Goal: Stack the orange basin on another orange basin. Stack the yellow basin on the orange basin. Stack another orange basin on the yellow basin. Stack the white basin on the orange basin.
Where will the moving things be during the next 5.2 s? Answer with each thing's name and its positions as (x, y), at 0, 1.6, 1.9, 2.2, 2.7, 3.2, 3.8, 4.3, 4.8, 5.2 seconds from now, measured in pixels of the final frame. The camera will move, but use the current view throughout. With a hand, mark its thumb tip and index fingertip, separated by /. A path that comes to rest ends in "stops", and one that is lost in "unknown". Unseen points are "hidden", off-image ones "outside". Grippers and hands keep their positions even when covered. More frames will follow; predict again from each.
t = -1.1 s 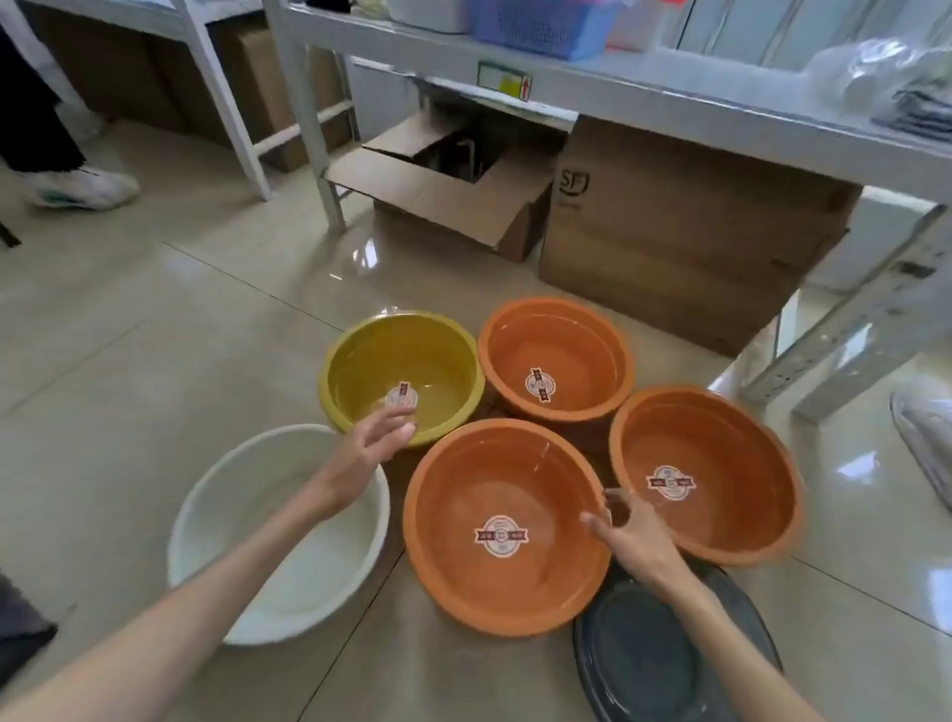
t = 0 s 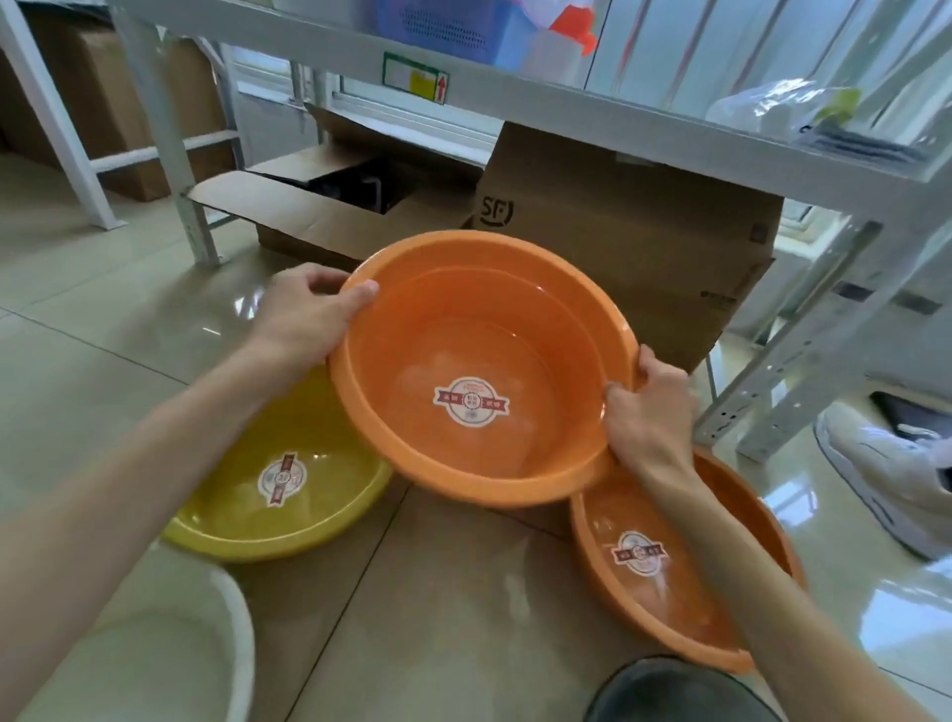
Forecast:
orange plastic basin: (485, 366) (477, 458) (477, 458) (477, 458) hidden hidden hidden hidden hidden hidden
yellow plastic basin: (275, 469) hidden (354, 295) (488, 391) (471, 418) (455, 421) (455, 421) hidden hidden hidden
orange plastic basin: (677, 551) (677, 551) (677, 551) (677, 551) (677, 551) (696, 436) (470, 379) (446, 424) stops
white plastic basin: (126, 655) (126, 655) (126, 655) (126, 655) (126, 655) (126, 655) (126, 655) (126, 655) outside (185, 600)

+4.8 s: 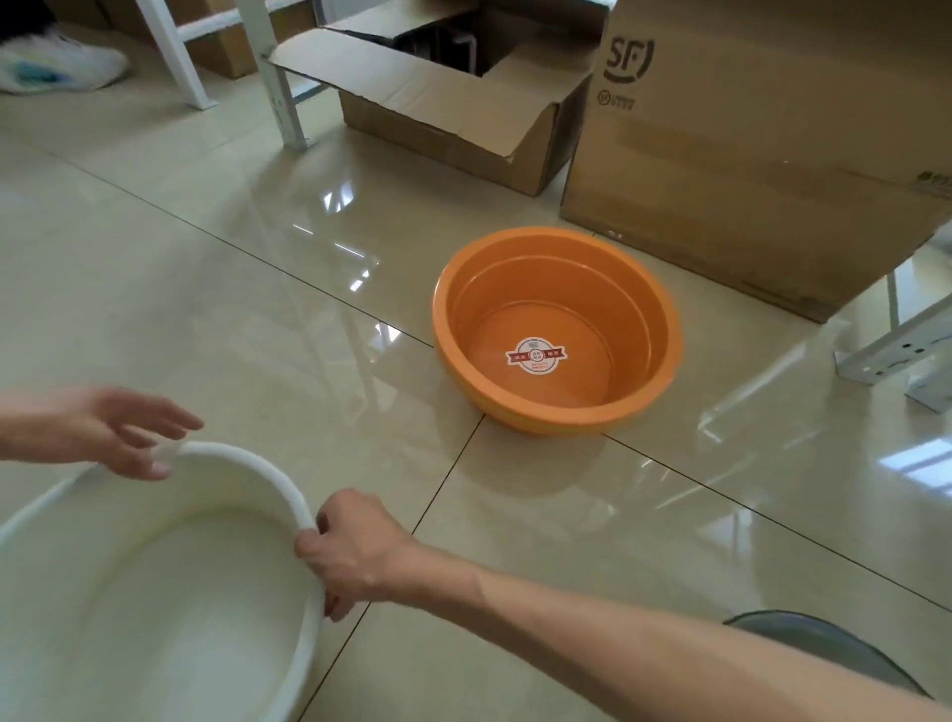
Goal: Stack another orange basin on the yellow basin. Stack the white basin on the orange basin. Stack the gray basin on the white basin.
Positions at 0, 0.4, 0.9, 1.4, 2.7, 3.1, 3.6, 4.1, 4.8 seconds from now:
white plastic basin: (156, 595) (282, 476) (267, 423) (520, 219) (570, 347) (570, 347) (570, 347) (570, 347) (550, 443)
gray translucent basin: (826, 648) (826, 648) (826, 648) (826, 648) (826, 648) outside (855, 383) (565, 344) (575, 438)
left hand: (151, 483)/(182, 450) (176, 363)/(168, 402) (133, 406)/(130, 428) (359, 171)/(352, 188) (612, 452)/(651, 449) (714, 715)/(730, 681) (621, 241)/(660, 227) (453, 290)/(458, 284) (454, 368)/(462, 334)
right hand: (322, 545)/(327, 570) (433, 390)/(433, 413) (406, 408)/(404, 421) (689, 227)/(658, 208) (921, 583)/(889, 595) outside (907, 259)/(870, 312) (633, 298)/(627, 301) (660, 380)/(649, 371)

